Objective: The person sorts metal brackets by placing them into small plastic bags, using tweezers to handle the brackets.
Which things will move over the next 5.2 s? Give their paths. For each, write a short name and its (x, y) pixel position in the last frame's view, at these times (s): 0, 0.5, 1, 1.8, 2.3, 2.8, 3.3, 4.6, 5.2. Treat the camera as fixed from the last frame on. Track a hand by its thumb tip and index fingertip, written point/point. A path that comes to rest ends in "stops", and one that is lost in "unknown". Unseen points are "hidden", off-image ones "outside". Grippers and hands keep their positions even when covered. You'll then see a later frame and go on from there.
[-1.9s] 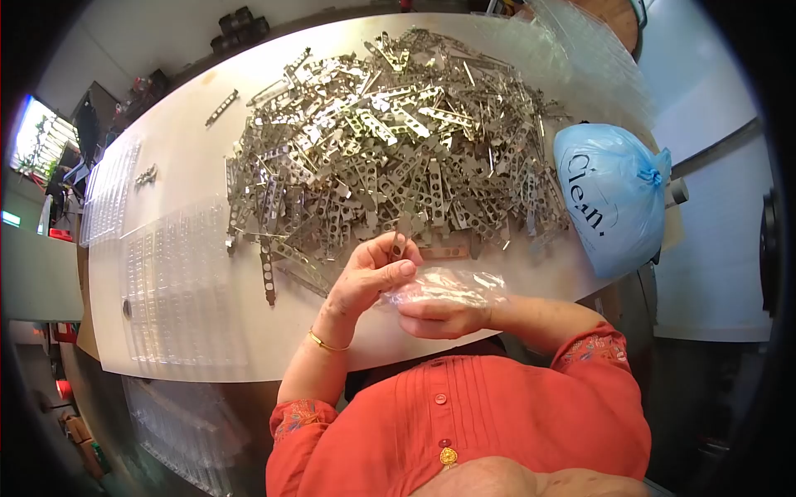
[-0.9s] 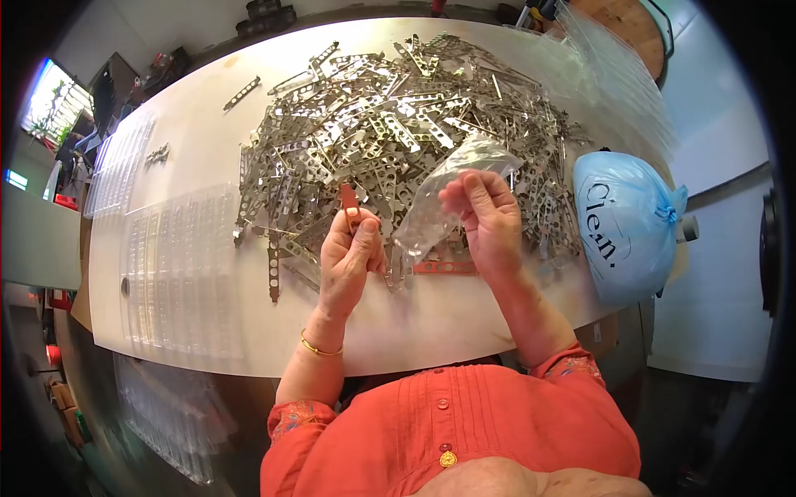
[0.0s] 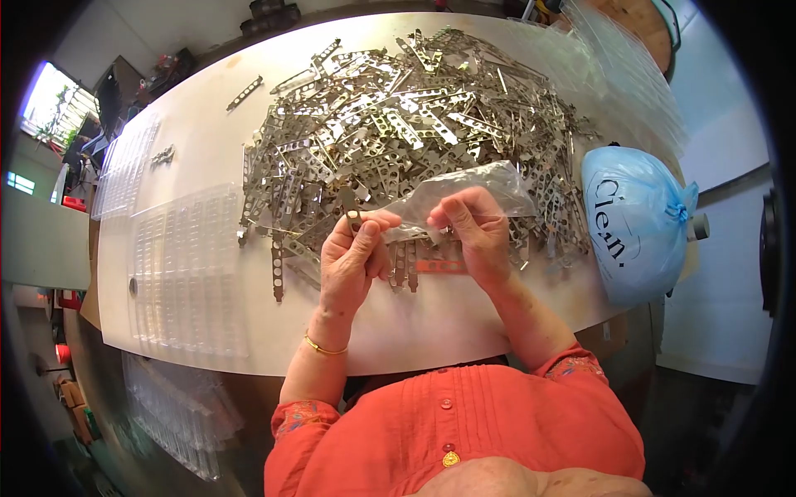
small clear plastic bag: (458, 199) (462, 198) (467, 198) (460, 195) (467, 196) (459, 215) (468, 235) (436, 233) (440, 242)
perforated metal bracket: (353, 215) (365, 219) (366, 218) (399, 273) (408, 255) (414, 251) (420, 262) (423, 244) (420, 244)
left hand: (369, 224)/(386, 222) (380, 228)/(401, 227) (377, 226)/(390, 199) (409, 258)/(422, 219) (408, 242)/(418, 224) (406, 240)/(420, 231) (423, 252)/(423, 260) (397, 256)/(406, 250) (423, 256)/(434, 257)
right hand: (453, 202)/(448, 206) (460, 204)/(455, 207) (475, 194)/(468, 199) (463, 196)/(462, 205) (456, 204)/(454, 207) (444, 225)/(441, 227) (424, 267)/(419, 236) (423, 267)/(406, 212) (414, 289)/(395, 244)

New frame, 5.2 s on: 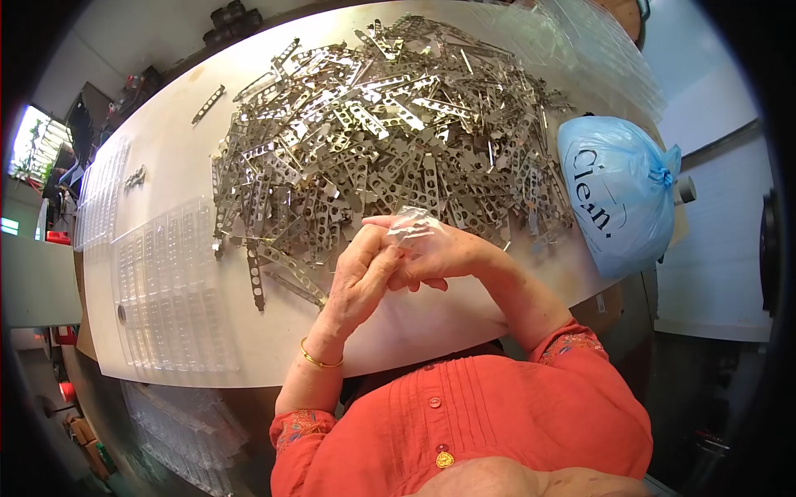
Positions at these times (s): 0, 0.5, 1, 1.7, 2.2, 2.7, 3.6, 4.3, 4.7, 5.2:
small clear plastic bag: (413, 231) (392, 234) (387, 224) (387, 226) (396, 205) (399, 200) (379, 202) (386, 247) (193, 309) (92, 340)
perforated metal bracket: (391, 236) (388, 237) (384, 218) (385, 221) (386, 205) (392, 197) (379, 200) (374, 255) (205, 295) (108, 328)
left hand: (397, 247)/(409, 248) (381, 245)/(380, 247) (372, 240)/(374, 243) (369, 236)/(376, 240) (336, 227)/(340, 216) (366, 227)/(364, 227) (328, 228)/(320, 230) (371, 249)/(369, 239) (231, 305)/(231, 288) (111, 339)/(110, 342)
right hand: (391, 283)/(368, 238) (406, 230)/(400, 229) (406, 216)/(387, 208) (407, 219)/(406, 215) (421, 186)/(415, 190) (427, 185)/(422, 190) (432, 182)/(425, 185) (408, 229)/(401, 210) (389, 275)/(379, 274) (401, 220)/(398, 218)

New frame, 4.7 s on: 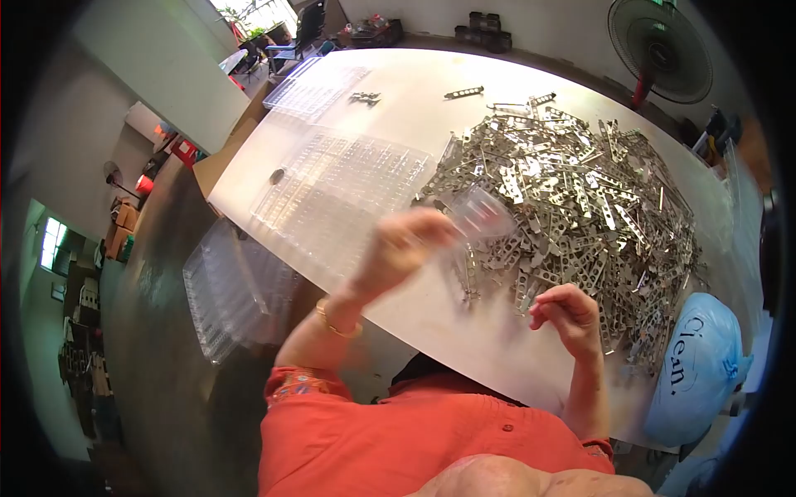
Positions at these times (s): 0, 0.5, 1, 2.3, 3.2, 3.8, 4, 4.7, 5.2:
small clear plastic bag: (476, 216) (260, 176) (274, 179) (268, 177) (273, 181) (282, 194) stops
perforated metal bracket: (479, 216) (262, 175) (273, 180) (268, 177) (273, 182) (280, 189) stops
left hand: (440, 239)/(455, 229) (255, 182)/(250, 184) (266, 190)/(265, 191) (266, 186)/(262, 188) (268, 194)/(266, 194) (318, 166)/(317, 166) (385, 211)/(380, 205) (373, 268)/(362, 271) (387, 275)/(375, 278)
right hand: (546, 305)/(543, 300) (576, 277)/(574, 274) (586, 269)/(582, 267) (580, 274)/(576, 273) (580, 274)/(576, 272) (576, 340)/(571, 314) (584, 404)/(577, 400) (589, 443)/(567, 467) (564, 436)/(551, 436)

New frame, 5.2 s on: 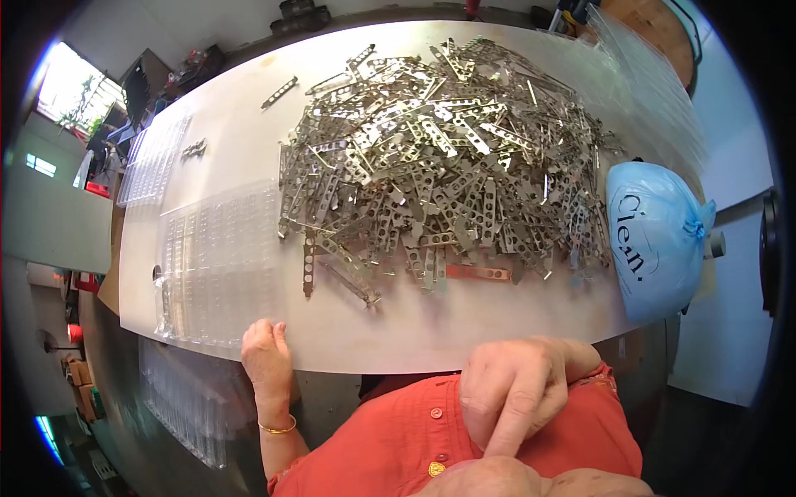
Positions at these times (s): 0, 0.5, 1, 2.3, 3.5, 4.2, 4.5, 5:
perforated metal bracket: hidden hidden hidden (437, 230) (435, 247) (436, 238) (427, 256) (411, 274)
left hand: (283, 326)/(275, 334) (375, 297)/(362, 309) (450, 286)/(426, 307) (417, 209)/(434, 208) (423, 237)/(424, 239) (432, 240)/(433, 242) (421, 238)/(426, 240) (406, 271)/(412, 271)
right hand: (514, 444)/(490, 464) (488, 393)/(499, 360) (541, 220)/(573, 244) (452, 229)/(451, 228) (449, 258)/(446, 252) (441, 263)/(444, 261) (438, 267)/(439, 264) (394, 202)/(394, 195)

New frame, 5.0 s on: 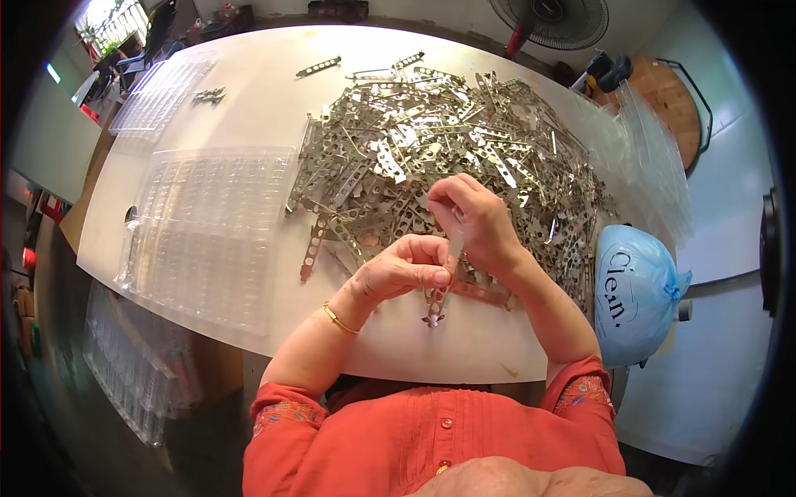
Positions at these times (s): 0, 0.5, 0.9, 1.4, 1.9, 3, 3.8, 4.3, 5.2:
perforated metal bracket: (445, 278) (438, 277) (434, 264) (416, 215) (425, 219) (445, 244) (448, 247) (451, 252) (453, 255)
perforated metal bracket: hidden hidden (436, 151) (450, 209) (452, 228) (479, 241) (481, 244) (477, 250) (468, 254)
left hand: (444, 274)/(445, 275) (441, 273)/(437, 273) (435, 255)/(435, 257) (411, 208)/(415, 207) (419, 209)/(423, 209) (441, 227)/(446, 238) (443, 230)/(447, 241) (446, 235)/(451, 245) (450, 239)/(456, 250)
right hand: (437, 206)/(440, 199) (399, 189)/(401, 164) (439, 155)/(445, 151) (478, 215)/(480, 224) (477, 235)/(478, 242) (479, 248)/(485, 250) (481, 252)/(486, 253) (478, 256)/(481, 256) (471, 263)/(473, 261)

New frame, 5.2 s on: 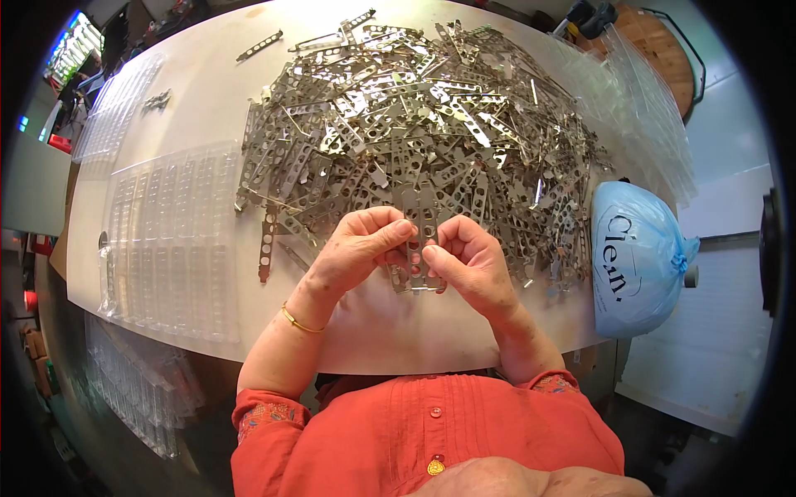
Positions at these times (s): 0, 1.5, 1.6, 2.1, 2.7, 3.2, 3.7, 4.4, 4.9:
perforated metal bracket: (412, 241) (407, 235) (408, 237) (410, 237) (411, 241) (411, 241) (411, 241) (422, 273) (433, 268)
perforated metal bracket: (430, 237) (430, 236) (429, 236) (427, 239) (428, 242) (427, 242) (427, 242) (453, 220) (470, 213)
left hand: (405, 223)/(414, 234) (406, 226)/(400, 187) (407, 226)/(401, 190) (409, 230)/(404, 198) (409, 232)/(405, 200) unknown
right hand: (434, 249)/(438, 245) (431, 246)/(439, 250) (430, 246)/(438, 250) (429, 247)/(437, 254) (430, 249)/(434, 255) (429, 250)/(433, 256) (429, 250)/(433, 256) (447, 231)/(453, 235) (460, 227)/(475, 228)

